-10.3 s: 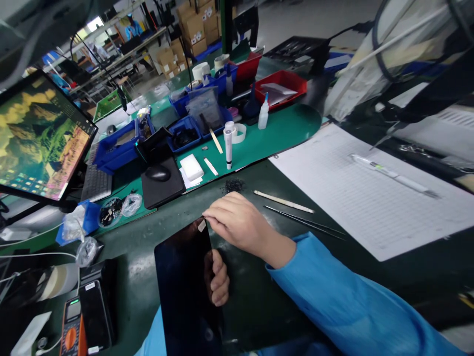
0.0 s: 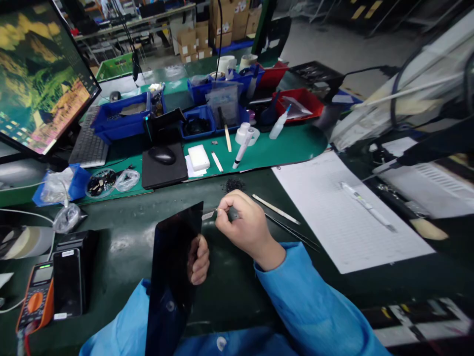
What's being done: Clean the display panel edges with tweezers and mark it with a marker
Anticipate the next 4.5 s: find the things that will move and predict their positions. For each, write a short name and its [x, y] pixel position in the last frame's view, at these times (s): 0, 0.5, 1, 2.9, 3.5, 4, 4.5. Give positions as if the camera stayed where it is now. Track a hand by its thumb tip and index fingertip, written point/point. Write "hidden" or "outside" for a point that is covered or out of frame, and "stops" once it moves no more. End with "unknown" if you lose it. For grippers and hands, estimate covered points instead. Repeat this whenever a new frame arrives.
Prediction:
black display panel: hidden [175, 284] [168, 281] hidden hidden [193, 278] [196, 280]
small thin pale strip: [208, 216] [208, 215] [233, 185] hidden hidden hidden hidden
right hand: [223, 209]/[222, 216] [223, 209]/[221, 216] [236, 186]/[234, 186] [208, 214]/[200, 217] [209, 223]/[197, 220] [219, 243]/[205, 245] [220, 240]/[204, 243]

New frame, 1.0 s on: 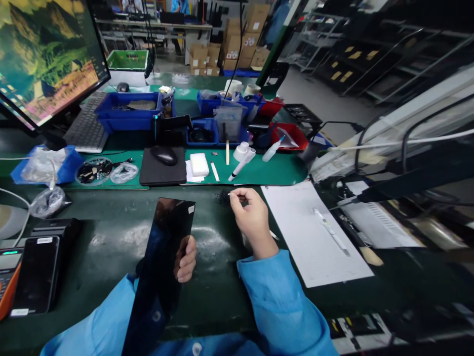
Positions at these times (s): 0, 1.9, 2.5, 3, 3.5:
black display panel: [160, 277] hidden hidden [186, 275] [189, 278]
right hand: [234, 195]/[232, 195] [210, 216]/[202, 218] [212, 224]/[202, 220] [224, 242]/[212, 242] [225, 239]/[211, 241]

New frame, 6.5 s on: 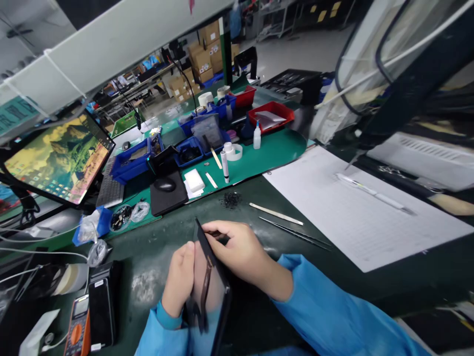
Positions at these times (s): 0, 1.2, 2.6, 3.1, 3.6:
black display panel: [209, 295] [175, 296] [172, 301] [182, 288] [196, 268]
small thin pale strip: hidden [201, 235] [235, 190] [233, 191] hidden
left hand: [192, 240]/[202, 260] [196, 236]/[198, 264] [199, 257]/[200, 266] [180, 242]/[188, 253] [168, 239]/[179, 252]
right hand: [204, 235]/[195, 233] [206, 234]/[207, 236] [235, 193]/[237, 193] [240, 200]/[233, 190] unknown

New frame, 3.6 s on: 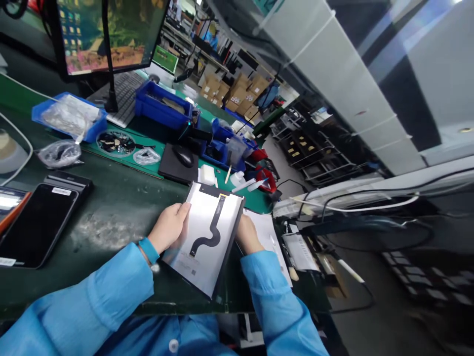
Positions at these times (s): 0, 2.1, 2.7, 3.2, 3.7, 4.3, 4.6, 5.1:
black display panel: [205, 238] [190, 355] [189, 348] [201, 351] [201, 355] [204, 355] outside outside

